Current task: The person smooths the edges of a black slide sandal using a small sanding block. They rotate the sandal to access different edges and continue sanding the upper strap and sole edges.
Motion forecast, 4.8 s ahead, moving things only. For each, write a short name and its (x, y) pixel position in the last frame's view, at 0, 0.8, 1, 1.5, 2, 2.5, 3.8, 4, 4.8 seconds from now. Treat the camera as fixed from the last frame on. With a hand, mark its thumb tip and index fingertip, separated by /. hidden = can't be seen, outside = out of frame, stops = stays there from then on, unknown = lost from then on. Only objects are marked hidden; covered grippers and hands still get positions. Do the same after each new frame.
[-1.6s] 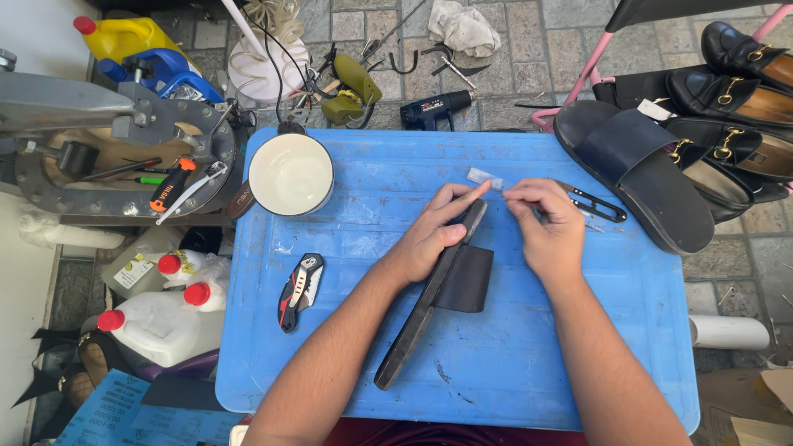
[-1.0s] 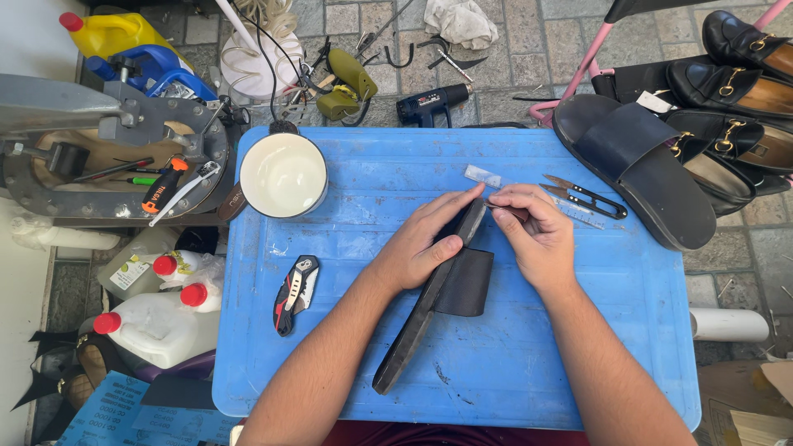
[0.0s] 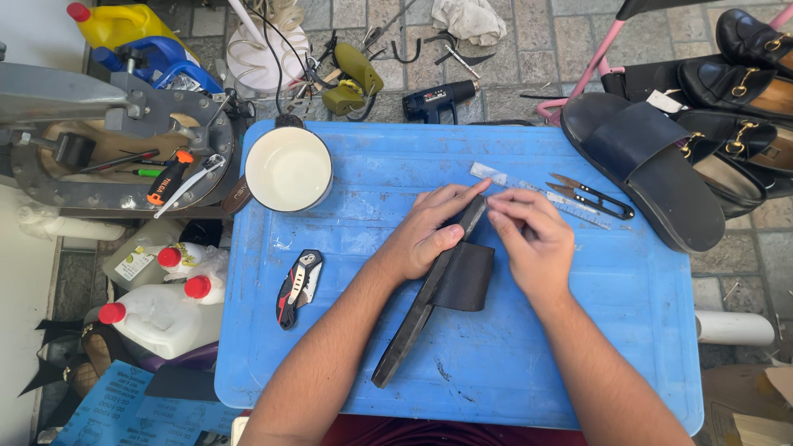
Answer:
black slide sandal: (437, 285) (436, 288) (435, 289) (436, 288) (436, 289) (434, 291) (441, 295) (442, 300) (437, 302)
small red-brown sanding block: (518, 223) (517, 231) (517, 230) (520, 223) (512, 233) (509, 235) (531, 213) (523, 221) (521, 235)
left hand: (461, 234)/(485, 179) (460, 236)/(484, 180) (458, 237)/(482, 182) (457, 237)/(481, 182) (457, 236)/(482, 181) (458, 238)/(484, 182) (474, 241)/(489, 184) (476, 250)/(494, 195) (472, 253)/(496, 202)
right hand: (491, 216)/(491, 203) (492, 220)/(490, 207) (493, 217)/(491, 204) (492, 215)/(490, 202) (490, 220)/(487, 209) (490, 223)/(487, 211) (522, 213)/(520, 202) (515, 221)/(511, 211) (507, 236)/(499, 224)

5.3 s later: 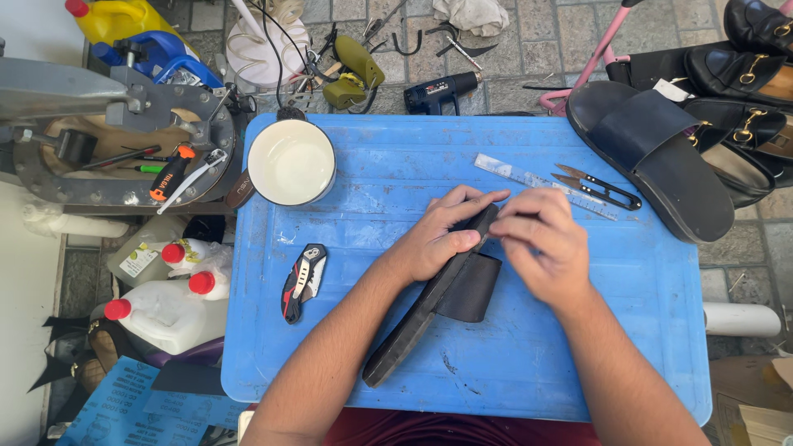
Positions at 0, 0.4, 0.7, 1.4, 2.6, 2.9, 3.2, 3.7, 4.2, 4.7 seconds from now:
black slide sandal: (440, 294) (445, 301) (453, 306) (462, 305) stops
small red-brown sanding block: (535, 218) (542, 208) (526, 220) (530, 212) (523, 214) (519, 217) (524, 207) (524, 211) stops
left hand: (477, 242)/(503, 194) (491, 246)/(504, 195) (478, 196)/(491, 205) (505, 163)/(527, 169) (501, 178)/(517, 171) (499, 177)/(516, 168) (504, 175)/(517, 166) (503, 178)/(518, 165) (498, 179)/(514, 166) (498, 182)/(514, 167)
right hand: (504, 236)/(498, 226) (538, 201)/(543, 186) (516, 218)/(520, 203) (511, 210)/(519, 207) (506, 222)/(522, 221) (503, 228)/(515, 228) (507, 210)/(524, 207) (507, 216)/(521, 218) stops

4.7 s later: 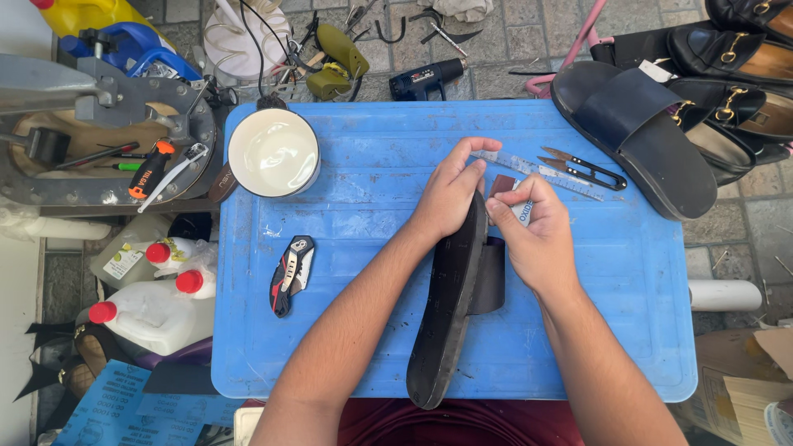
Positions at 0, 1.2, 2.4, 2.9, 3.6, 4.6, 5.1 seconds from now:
black slide sandal: (452, 295) (456, 293) (453, 295) (455, 292) (429, 281) (409, 287) (418, 262)
small red-brown sanding block: (511, 198) (505, 183) (506, 211) (500, 206) (544, 188) (516, 191) (520, 208)
left hand: (482, 165)/(497, 149) (479, 151)/(493, 137) (483, 155)/(499, 141) (477, 151)/(496, 140) (452, 169)/(488, 132) (454, 301)/(364, 231) (410, 285)/(433, 193)
right hand: (491, 204)/(505, 206) (486, 189)/(499, 190) (486, 217)/(500, 220) (482, 211)/(493, 212) (523, 191)/(563, 165) (507, 187)/(527, 179) (512, 202)/(522, 200)

